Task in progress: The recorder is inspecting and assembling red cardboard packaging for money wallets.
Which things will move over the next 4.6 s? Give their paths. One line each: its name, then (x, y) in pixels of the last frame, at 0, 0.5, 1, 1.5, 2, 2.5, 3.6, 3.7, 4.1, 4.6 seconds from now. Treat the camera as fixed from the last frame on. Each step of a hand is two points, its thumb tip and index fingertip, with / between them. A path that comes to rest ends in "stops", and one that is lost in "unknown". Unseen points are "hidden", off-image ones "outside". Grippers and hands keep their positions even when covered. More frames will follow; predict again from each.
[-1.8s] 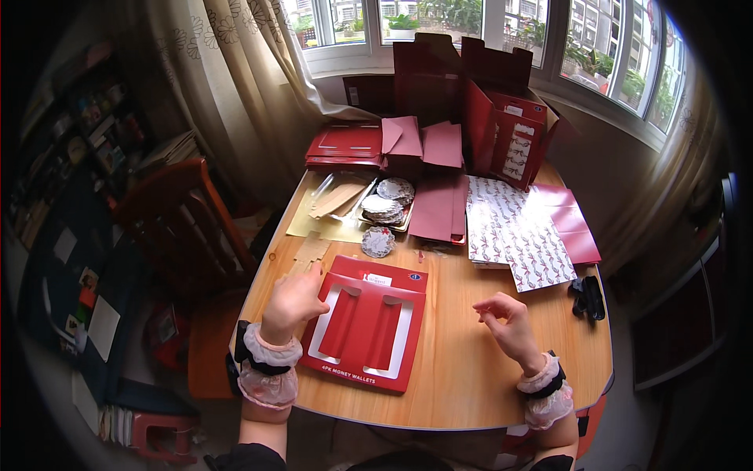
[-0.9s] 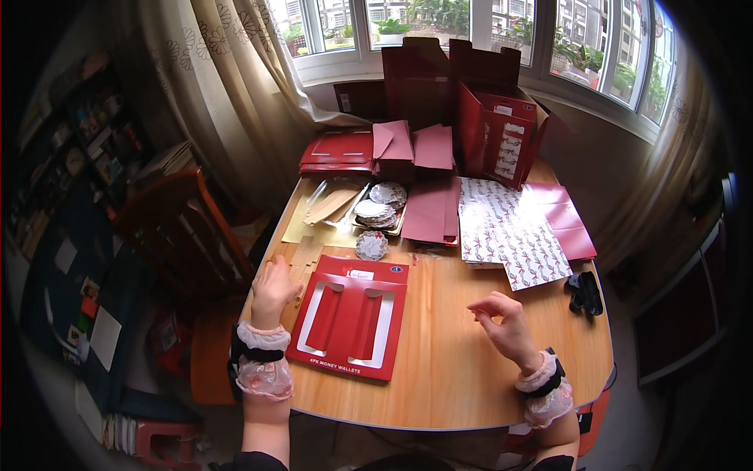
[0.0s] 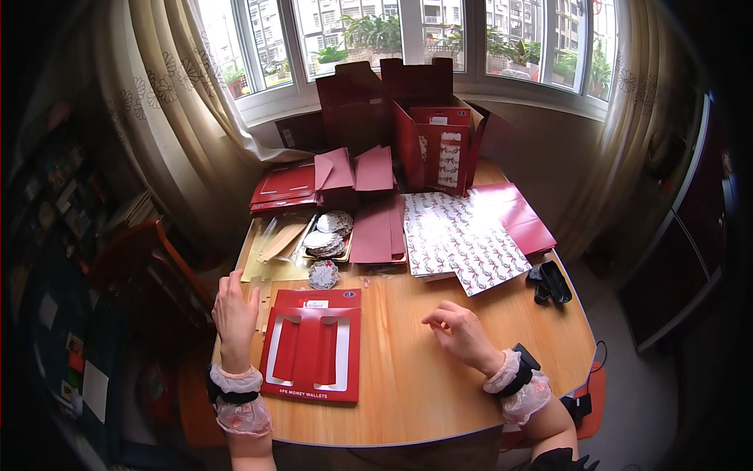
white card with red bow pattern: (484, 250) (480, 240) (405, 276) (408, 277) (414, 273) (421, 288) (402, 266) (402, 265) (406, 318) (395, 315)
left hand: (254, 293)/(238, 274) (397, 341)/(401, 336) (310, 279)/(356, 280) (362, 310)/(359, 288) (340, 297)/(348, 291) (357, 305)/(372, 300) (338, 301)/(332, 285) (339, 301)/(334, 288) (349, 313)/(341, 306) (330, 302)/(336, 295)
right hand: (436, 322)/(430, 320) (483, 281)/(478, 272) (477, 283)/(475, 275) (485, 271)/(476, 270) (486, 274)/(479, 277) (484, 276)/(480, 270) (475, 278)/(473, 275) (475, 280)/(473, 276) (458, 301)/(466, 297) (450, 310)/(459, 301)

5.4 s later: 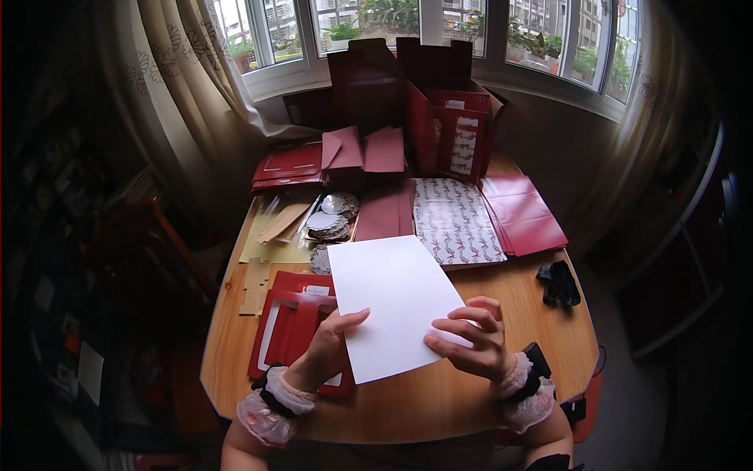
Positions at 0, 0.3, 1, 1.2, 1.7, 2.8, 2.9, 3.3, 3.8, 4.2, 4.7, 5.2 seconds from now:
white card with red bow pattern: (394, 304) (391, 286) (400, 306) (398, 302) (400, 300) (403, 299) (401, 298) (408, 298) (412, 293) stops
left hand: (364, 310)/(380, 297) (374, 326)/(382, 303) (381, 324)/(387, 302) (381, 326)/(386, 299) (385, 338)/(392, 306) (385, 354)/(400, 320) (387, 356)/(401, 322) (376, 327)/(399, 309) (396, 335)/(400, 304) (389, 331)/(394, 307) (389, 328)/(396, 306) (387, 322)/(396, 305)
right hand: (442, 341)/(430, 338) (445, 324)/(440, 306) (440, 340)/(433, 324) (440, 340)/(431, 326) (441, 336)/(442, 322) (442, 338)/(456, 313) (443, 334)/(457, 308) (448, 313)/(448, 297) (445, 307)/(452, 289) (447, 307)/(458, 283) (448, 306)/(456, 288) (447, 306)/(456, 289)

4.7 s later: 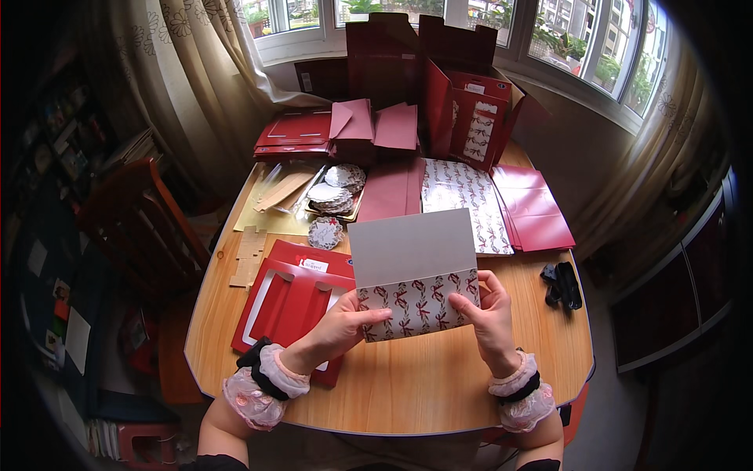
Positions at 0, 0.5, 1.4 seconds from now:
right hand: (452, 295)/(461, 277) (451, 295)/(461, 278) (456, 290)/(452, 290)

